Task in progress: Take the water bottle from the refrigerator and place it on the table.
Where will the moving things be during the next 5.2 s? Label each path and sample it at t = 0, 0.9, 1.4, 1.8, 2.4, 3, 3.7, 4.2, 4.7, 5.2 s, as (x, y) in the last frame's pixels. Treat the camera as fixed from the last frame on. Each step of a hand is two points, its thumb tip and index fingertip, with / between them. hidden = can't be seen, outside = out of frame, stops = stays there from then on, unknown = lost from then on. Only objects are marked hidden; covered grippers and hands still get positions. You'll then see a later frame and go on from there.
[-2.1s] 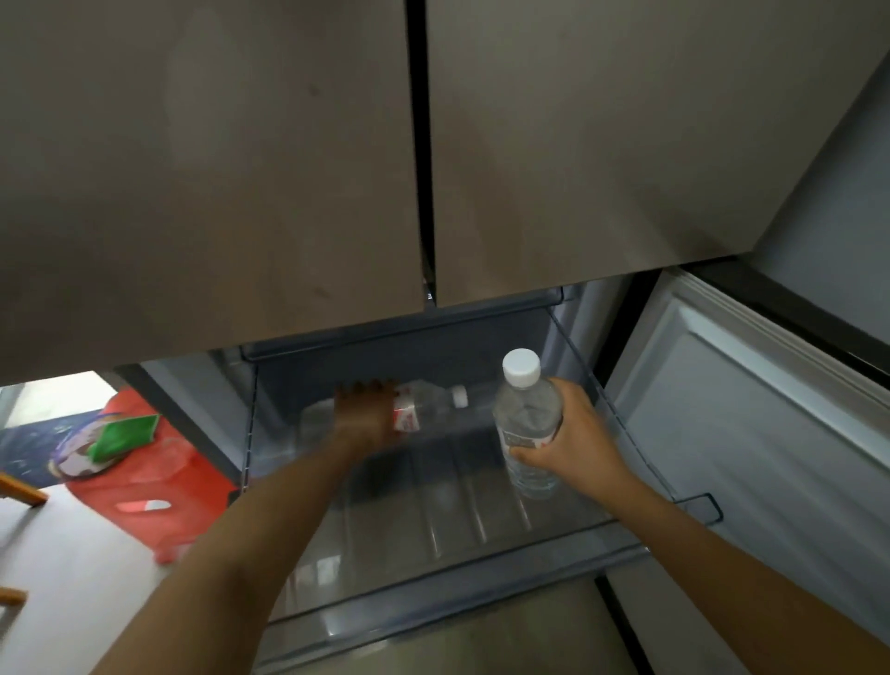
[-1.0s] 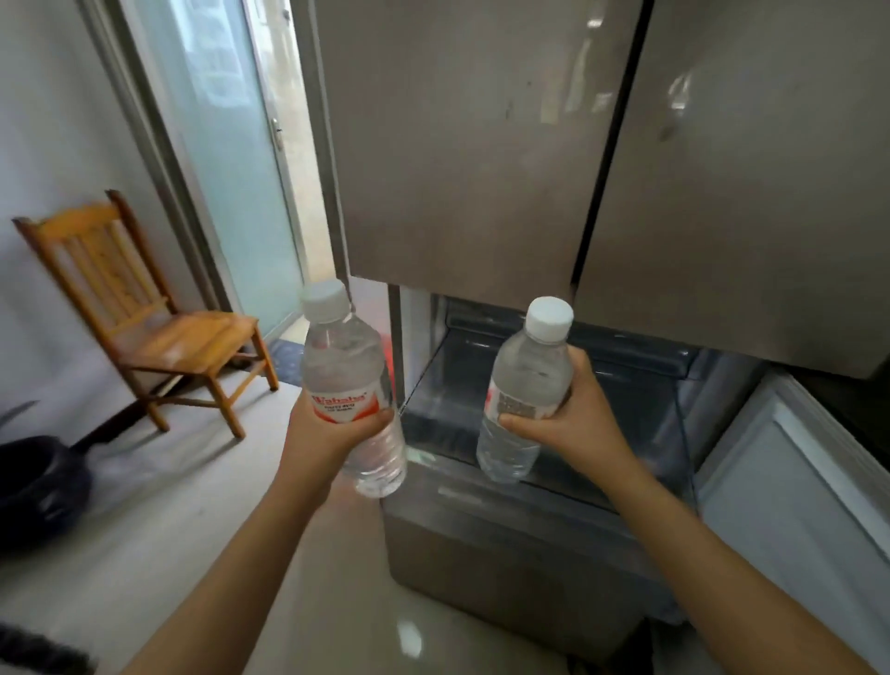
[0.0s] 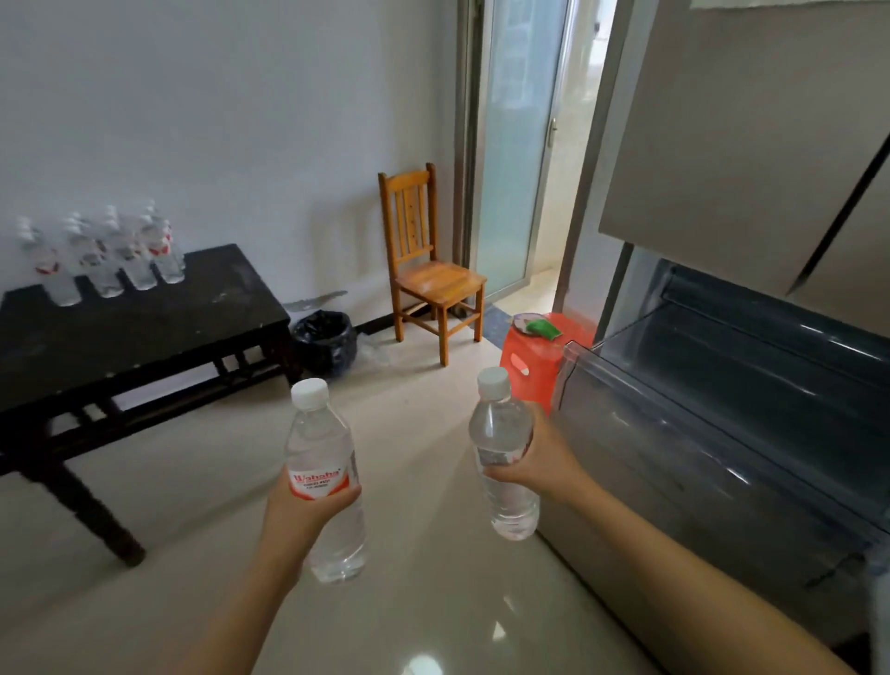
clear water bottle with red label: (323, 482) outside outside outside outside outside outside outside outside (49, 284)
clear water bottle with red label: (503, 454) outside outside outside outside outside outside outside (52, 255) (59, 255)
left hand: (367, 495)/(338, 462) outside outside outside outside outside outside outside outside (49, 290)/(41, 270)
right hand: (477, 469)/(500, 411) outside outside outside outside outside outside (22, 278)/(56, 266) (68, 272)/(99, 261) (73, 275)/(104, 263)

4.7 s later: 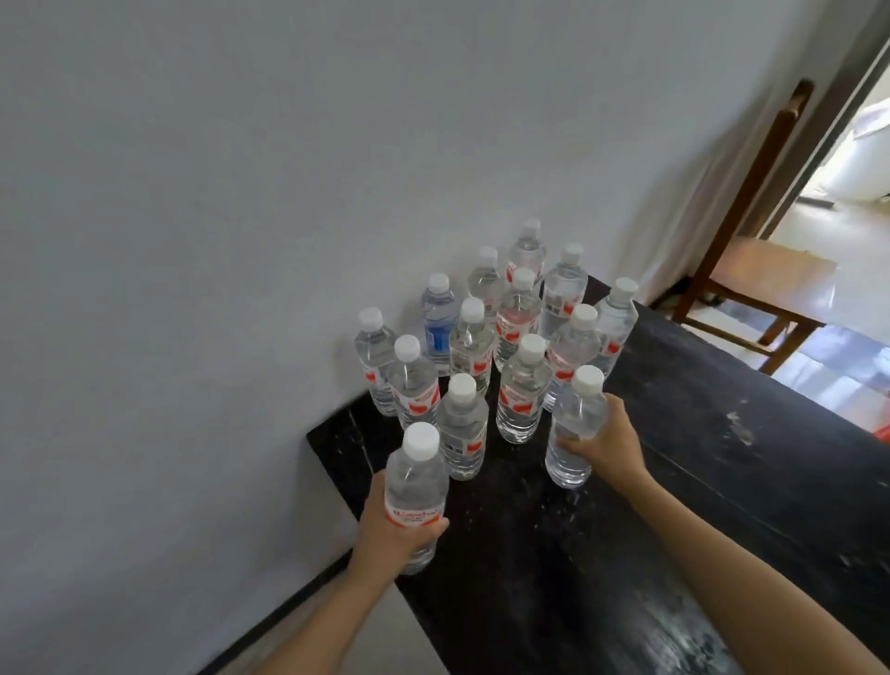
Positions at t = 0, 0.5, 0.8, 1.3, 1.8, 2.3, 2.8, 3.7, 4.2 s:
clear water bottle with red label: (416, 501) (506, 462) (518, 470) stops
left hand: (451, 527)/(414, 476) (538, 489)/(500, 440) (557, 482)/(509, 441) (547, 488)/(510, 453) (539, 524)/(486, 469) (447, 497)/(426, 448) (382, 543)/(395, 484) unknown
right hand: (553, 438)/(589, 399) (563, 444)/(596, 400) (563, 440)/(592, 396) (562, 452)/(574, 393) (559, 474)/(602, 412) (617, 543)/(664, 487) outside unknown

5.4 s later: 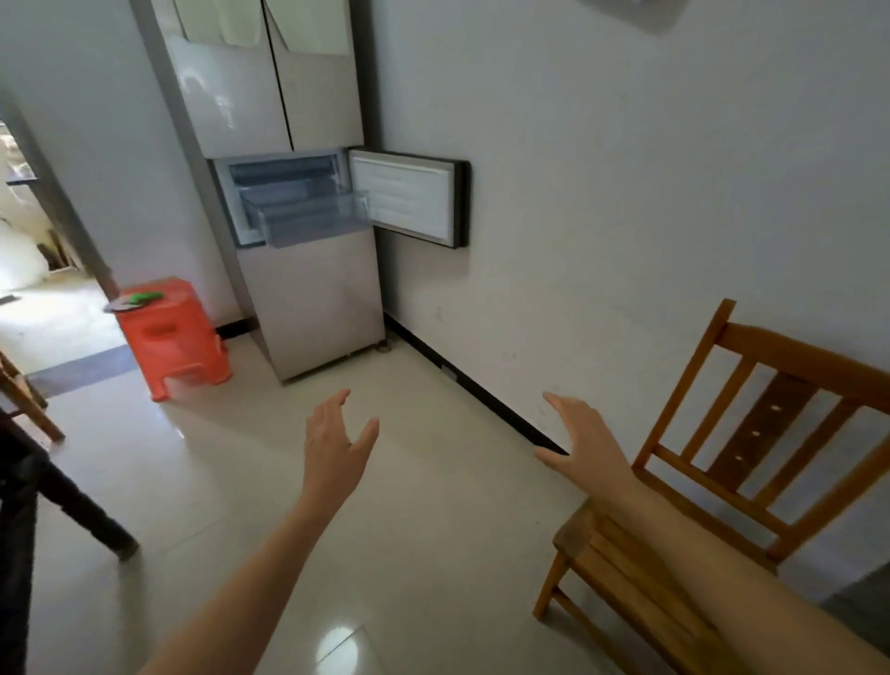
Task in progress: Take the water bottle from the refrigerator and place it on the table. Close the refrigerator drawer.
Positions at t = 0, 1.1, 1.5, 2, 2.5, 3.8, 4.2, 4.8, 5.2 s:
clear plastic refrigerator drawer: (306, 213) (306, 213) (306, 213) (306, 213) (306, 213) (300, 207) (295, 205) (287, 204) (287, 204)
left hand: (370, 421)/(345, 395) (338, 279)/(317, 267) (340, 246)/(322, 237) (333, 236)/(313, 234) (304, 234)/(284, 211) (285, 222)/(263, 203) (280, 208)/(261, 188) (281, 202)/(262, 183) (300, 203)/(284, 181)
right hand: (528, 446)/(543, 391) (430, 266)/(427, 243) (407, 229)/(403, 210) (378, 224)/(373, 209) (338, 208)/(332, 191) (330, 218)/(314, 189) (331, 215)/(315, 202) (323, 198)/(309, 184) (342, 198)/(329, 181)

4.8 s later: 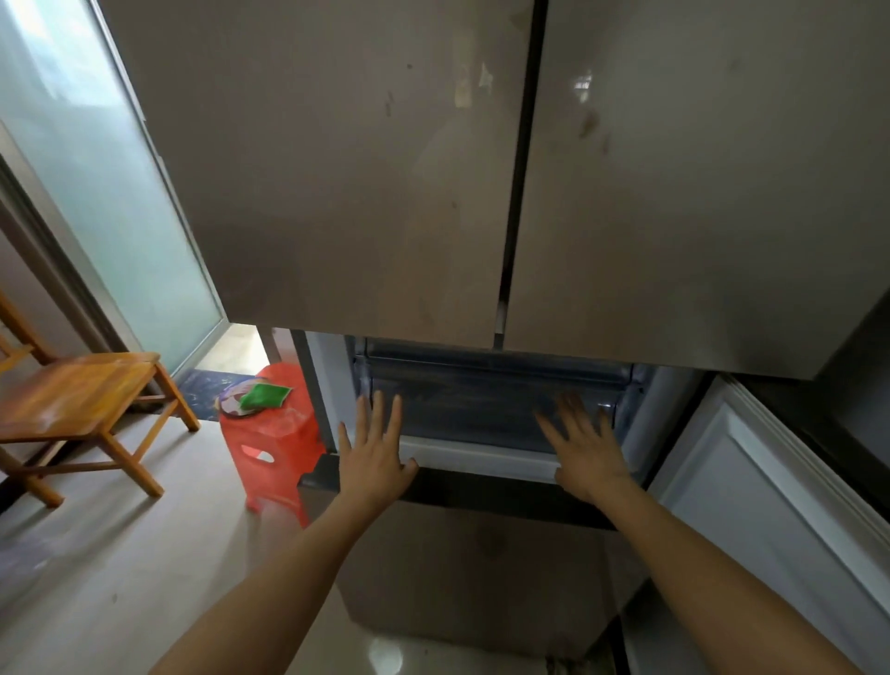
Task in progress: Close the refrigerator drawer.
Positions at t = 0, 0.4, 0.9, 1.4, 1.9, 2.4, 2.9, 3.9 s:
refrigerator middle compartment door: (786, 522) (786, 522) (786, 522) outside outside outside (479, 644) (499, 456)
left hand: (419, 452)/(390, 393) (444, 518)/(426, 441) (537, 636)/(513, 539) outside unknown
right hand: (558, 462)/(539, 402) (605, 551)/(589, 469) outside unknown

